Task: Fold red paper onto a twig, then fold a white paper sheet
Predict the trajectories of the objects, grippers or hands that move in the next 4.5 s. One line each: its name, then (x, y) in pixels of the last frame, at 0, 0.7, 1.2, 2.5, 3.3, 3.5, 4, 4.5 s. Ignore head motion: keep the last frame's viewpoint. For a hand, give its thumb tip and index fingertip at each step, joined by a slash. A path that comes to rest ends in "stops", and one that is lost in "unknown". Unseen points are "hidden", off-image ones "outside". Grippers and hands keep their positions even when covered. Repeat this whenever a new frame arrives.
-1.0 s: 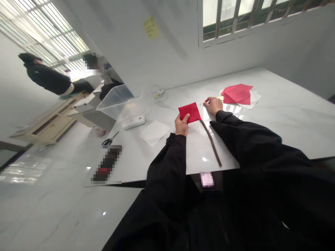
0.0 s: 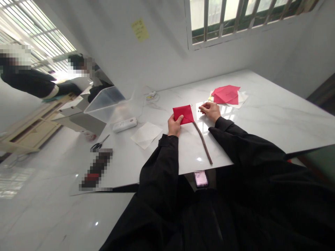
right hand: (198, 107)/(200, 108) (197, 110)/(197, 109) (200, 111)/(198, 111) (199, 113)/(198, 112) (194, 105)/(196, 105) (195, 104)/(196, 105) (188, 114)/(189, 113) (187, 117)/(187, 116)

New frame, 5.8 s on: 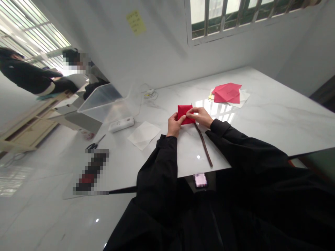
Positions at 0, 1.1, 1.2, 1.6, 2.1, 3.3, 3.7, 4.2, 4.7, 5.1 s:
folded red paper sheet: (186, 114) (185, 112) (186, 113) (190, 111) (207, 108) (205, 109) (205, 109) (204, 107) (200, 106) (201, 107)
brown twig: (204, 142) (204, 142) (204, 142) (204, 142) (204, 142) (183, 139) (184, 138) (183, 141) (187, 145) (187, 143)
left hand: (187, 115)/(185, 113) (185, 114)/(183, 111) (186, 114)/(183, 111) (181, 109)/(182, 111) (188, 116)/(186, 113) (198, 113)/(200, 110) (198, 113)/(200, 110) (198, 113)/(199, 109) (197, 111)/(197, 109) (195, 123)/(195, 120)
right hand: (186, 115)/(187, 115) (185, 113)/(185, 109) (185, 114)/(185, 110) (189, 111)/(190, 110) (207, 108)/(203, 107) (204, 109)/(207, 106) (204, 109)/(207, 106) (203, 110)/(202, 106) (201, 106)/(199, 102) (201, 107)/(200, 105)

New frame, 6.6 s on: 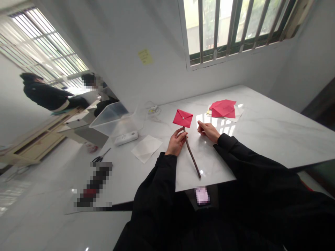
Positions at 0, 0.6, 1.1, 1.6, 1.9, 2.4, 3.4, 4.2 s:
folded red paper sheet: (183, 119) (186, 119) (190, 121) (190, 121) (186, 119) (194, 122) (191, 121) (175, 119)
brown twig: (190, 151) (189, 153) (189, 156) (189, 155) (188, 153) (184, 155) (184, 154) (199, 147)
small metal thumbtack: (183, 118) (186, 119) (190, 121) (190, 120) (186, 119) (196, 122) (191, 120) (175, 119)
left hand: (186, 133)/(184, 128) (189, 134)/(186, 130) (190, 136)/(188, 131) (190, 135)/(188, 131) (188, 134)/(185, 130) (191, 137)/(190, 132) (189, 134)/(188, 130) (187, 132)/(183, 130)
right hand: (197, 120)/(199, 131) (199, 118)/(199, 114) (202, 116)/(200, 116) (203, 115)/(202, 125) (201, 118)/(198, 120) (204, 115)/(204, 111) (201, 120)/(201, 128) (191, 141)/(191, 146)

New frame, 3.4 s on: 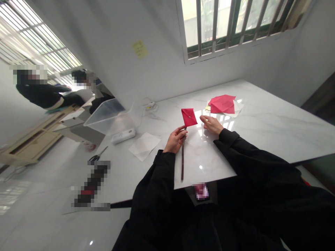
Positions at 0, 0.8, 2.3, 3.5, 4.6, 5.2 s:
folded red paper sheet: (189, 117) (173, 116) (177, 121) (179, 122) (181, 121) (186, 118)
brown twig: (183, 151) (197, 144) (197, 148) (199, 150) (195, 153) (193, 149)
small metal thumbtack: (189, 116) (173, 115) (177, 120) (179, 122) (181, 120) hidden
left hand: (187, 131)/(186, 127) (185, 129)/(181, 127) (176, 119)/(176, 121) (178, 120)/(177, 123) (180, 122)/(178, 123) (178, 123)/(178, 121)
right hand: (200, 116)/(200, 124) (189, 138)/(190, 142) (189, 124)/(189, 130) (187, 119)/(187, 122) (186, 123)/(185, 120) (193, 118)/(192, 115)

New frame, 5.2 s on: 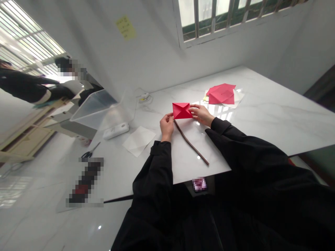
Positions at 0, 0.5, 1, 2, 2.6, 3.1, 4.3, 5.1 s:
folded red paper sheet: (182, 111) (181, 113) (181, 110) (180, 111) (186, 107) (184, 108) (152, 105) (149, 105)
left hand: (174, 116)/(173, 114) (180, 115)/(171, 108) (181, 114)/(172, 108) (174, 111)/(173, 113) (176, 115)/(166, 103) (175, 111)/(179, 110) (157, 114)/(154, 109) (156, 114)/(153, 110)
right hand: (189, 110)/(188, 108) (187, 110)/(188, 108) (186, 106)/(188, 105) (191, 106)/(192, 104) (195, 105)/(193, 99) (193, 105)/(196, 102) (236, 90)/(235, 84) (216, 93)/(215, 94)

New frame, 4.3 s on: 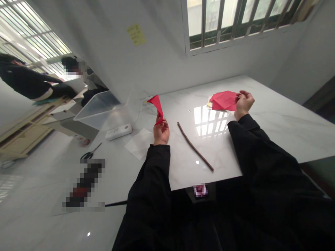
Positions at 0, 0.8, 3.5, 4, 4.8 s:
folded red paper sheet: (158, 108) (155, 107) (176, 117) (174, 113) (191, 115)
left hand: (162, 117)/(159, 111) (161, 117)/(158, 112) (170, 121)/(168, 119) (164, 117)/(164, 112) (186, 121)/(183, 113)
right hand: (240, 97)/(239, 91) (221, 99)/(219, 100) (279, 207)/(299, 218) (206, 115)/(205, 115) (198, 107)/(200, 112)

